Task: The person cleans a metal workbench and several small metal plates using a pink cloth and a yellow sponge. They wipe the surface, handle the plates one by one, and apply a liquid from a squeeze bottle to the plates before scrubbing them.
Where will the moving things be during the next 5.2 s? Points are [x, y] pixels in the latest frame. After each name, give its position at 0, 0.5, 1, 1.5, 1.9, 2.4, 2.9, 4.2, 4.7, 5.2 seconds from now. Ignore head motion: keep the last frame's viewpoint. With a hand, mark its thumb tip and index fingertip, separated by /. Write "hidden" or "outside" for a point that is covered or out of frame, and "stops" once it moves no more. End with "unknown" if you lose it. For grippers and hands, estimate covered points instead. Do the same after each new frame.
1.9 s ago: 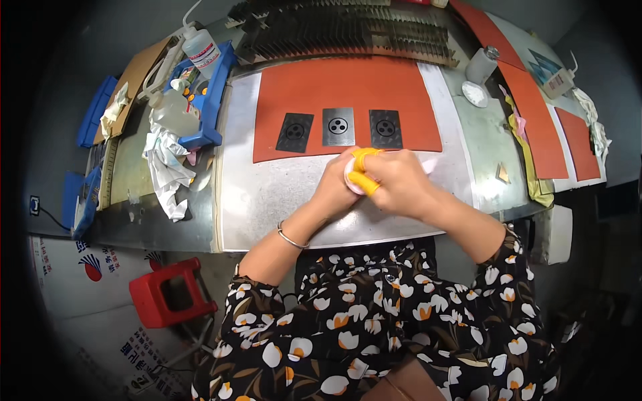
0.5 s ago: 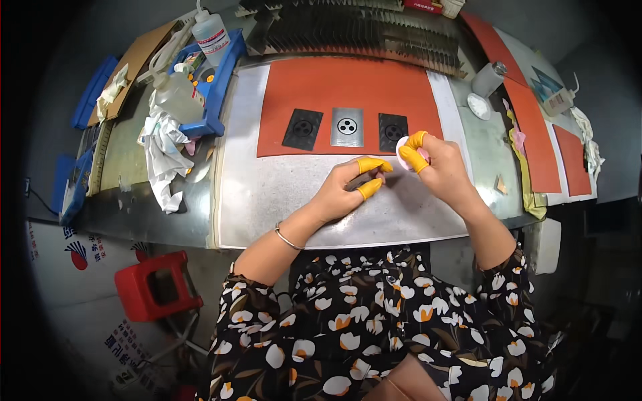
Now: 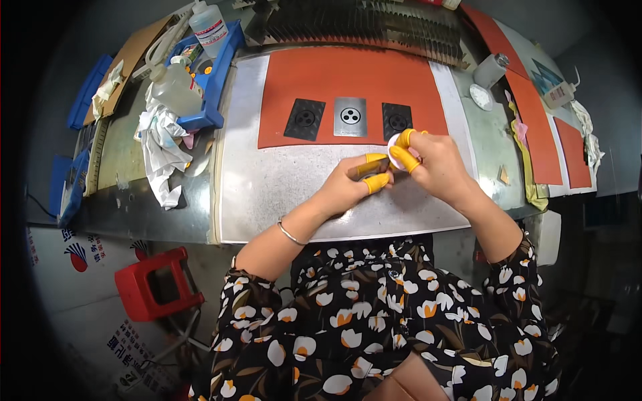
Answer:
pink cloth pad: [397, 151] [383, 158] [384, 159] [390, 167] [440, 167] [419, 174] [384, 167] [425, 176] [428, 191] [465, 188]
small metal plate with three-dot circle: [373, 170] [368, 175] [366, 175] [371, 179] [362, 183] [358, 179] [354, 165] [370, 185] [380, 177] [430, 127]
left hand: [387, 180]/[394, 172] [387, 182]/[395, 173] [388, 184]/[394, 179] [385, 188]/[393, 178] [379, 183]/[390, 173] [344, 143]/[381, 155] [339, 145]/[363, 141] [380, 190]/[395, 174] [389, 177]/[394, 172] [423, 127]/[408, 119]
right hand: [399, 153]/[403, 148] [391, 164]/[391, 155] [386, 163]/[393, 157] [383, 165]/[394, 161] [434, 160]/[438, 165] [410, 167]/[413, 174] [379, 162]/[382, 159] [418, 172]/[421, 174] [422, 184]/[424, 187] [460, 181]/[459, 184]

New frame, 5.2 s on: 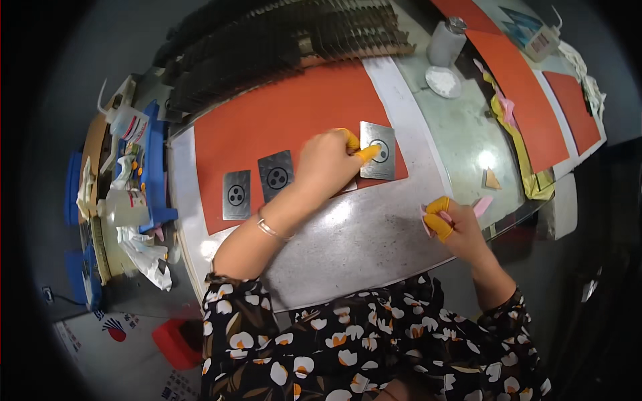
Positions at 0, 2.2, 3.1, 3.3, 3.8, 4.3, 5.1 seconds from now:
pink cloth pad: [434, 221] [475, 198] [457, 24] [458, 19] [474, 120] [475, 113] [459, 83]
small metal plate with three-dot circle: [378, 151] [366, 195] stops
small dish of white powder: [443, 81] [443, 81] [443, 81] [443, 81] [447, 83] [442, 93] [455, 100]
right hand: [425, 215]/[427, 217] [468, 195]/[471, 186] [459, 24]/[458, 19] [464, 21]/[463, 16] [471, 119]/[475, 113] [468, 114]/[472, 110] [456, 83]/[457, 77]

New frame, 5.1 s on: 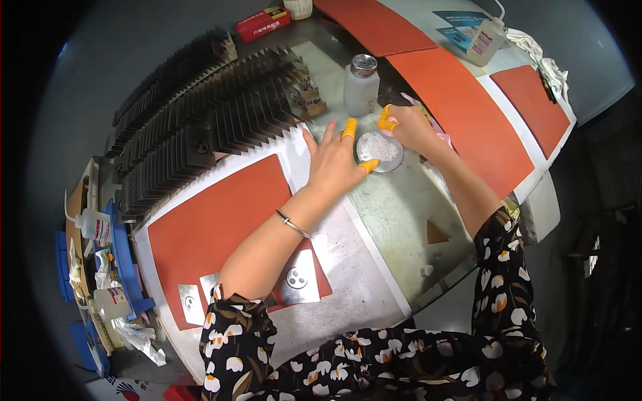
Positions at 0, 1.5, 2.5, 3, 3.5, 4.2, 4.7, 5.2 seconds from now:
pink cloth pad: [388, 124] [376, 155] [138, 337] [124, 316] [137, 336] [138, 338] [126, 317] [129, 328]
small dish of white powder: [380, 151] [347, 160] stops
left hand: [373, 167]/[349, 123] [236, 337]/[242, 333] [146, 361]/[139, 357] [151, 370]/[142, 368] [157, 375]/[150, 373] [167, 386]/[160, 384] [177, 393]/[171, 391] [177, 393]/[173, 390]
right hand: [384, 126]/[386, 117] [357, 165]/[363, 163] [136, 337]/[135, 332] [120, 314]/[122, 312] [135, 336]/[136, 333] [136, 335]/[135, 333] [123, 316]/[124, 313] [125, 325]/[126, 322]

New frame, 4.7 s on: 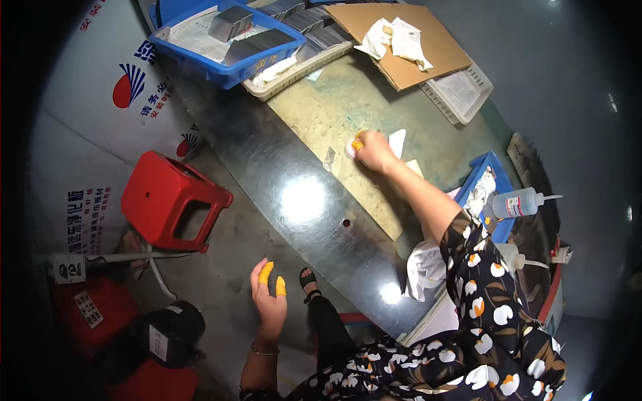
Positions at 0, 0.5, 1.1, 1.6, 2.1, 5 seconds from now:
pink cloth pad: [352, 148] [330, 150] [347, 163] [355, 239] [430, 339] [541, 321]
left hand: [280, 279]/[272, 265] [275, 275]/[268, 261] [276, 270]/[265, 258] [344, 272]/[332, 250] [409, 374]/[414, 359] [474, 355]/[491, 342]
right hand: [356, 146]/[357, 145] [338, 145]/[339, 144] [350, 160]/[350, 158] [362, 227]/[359, 237] [436, 331]/[430, 339] [541, 323]/[543, 321]

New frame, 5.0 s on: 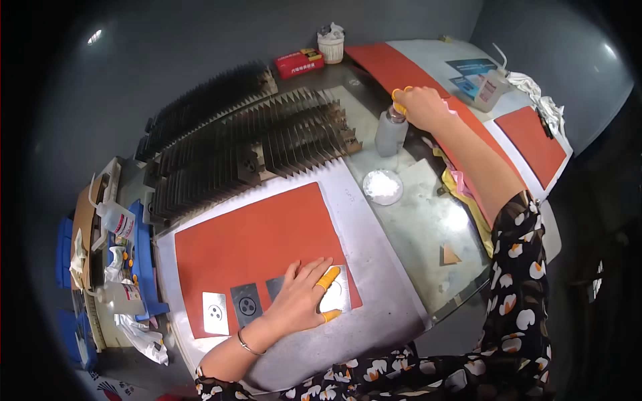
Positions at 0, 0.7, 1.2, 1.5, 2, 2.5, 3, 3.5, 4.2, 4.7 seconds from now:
pink cloth pad: [398, 106] [411, 174] [408, 172] [373, 265] [350, 270] [335, 251] [333, 244] [342, 263] [326, 272] [304, 246]
left hand: [336, 314]/[335, 270] [329, 324]/[319, 290] [340, 341]/[332, 315] [330, 337]/[321, 312] [274, 335]/[265, 316] [260, 333]/[249, 316] [265, 341]/[254, 325] [277, 344]/[265, 329] [295, 356]/[285, 341] [292, 355]/[280, 340]
right hand: [403, 106]/[402, 101] [406, 176]/[409, 171] [402, 175]/[407, 167] [365, 268]/[369, 259] [350, 270]/[350, 268] [344, 256]/[344, 254] [345, 266]/[347, 259] [348, 272]/[349, 268] [327, 273]/[323, 267] [311, 258]/[312, 253]

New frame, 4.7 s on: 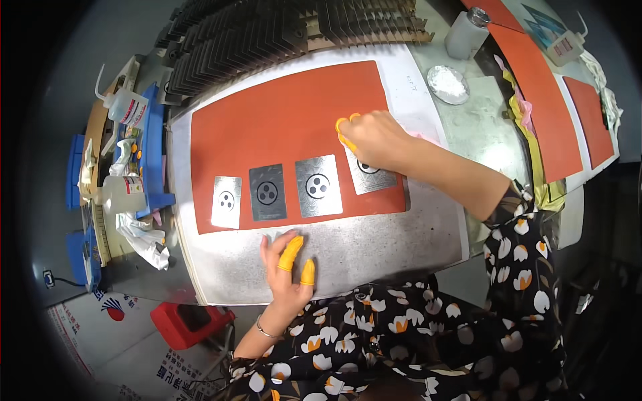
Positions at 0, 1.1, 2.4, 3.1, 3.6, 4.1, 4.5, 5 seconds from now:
pink cloth pad: [346, 132] [406, 194] [400, 190] [382, 190] [378, 159] [372, 179] [389, 189] [391, 196]
left hand: [308, 263]/[299, 243] [363, 199]/[356, 137] [322, 213]/[312, 156] [349, 209]/[339, 153] unknown
right hand: [351, 147]/[354, 143] [403, 204]/[412, 191] [403, 196]/[404, 191] [385, 199]/[388, 191] [379, 194]/[382, 179] [381, 195]/[383, 187] [392, 199]/[393, 194] [393, 205]/[394, 202]

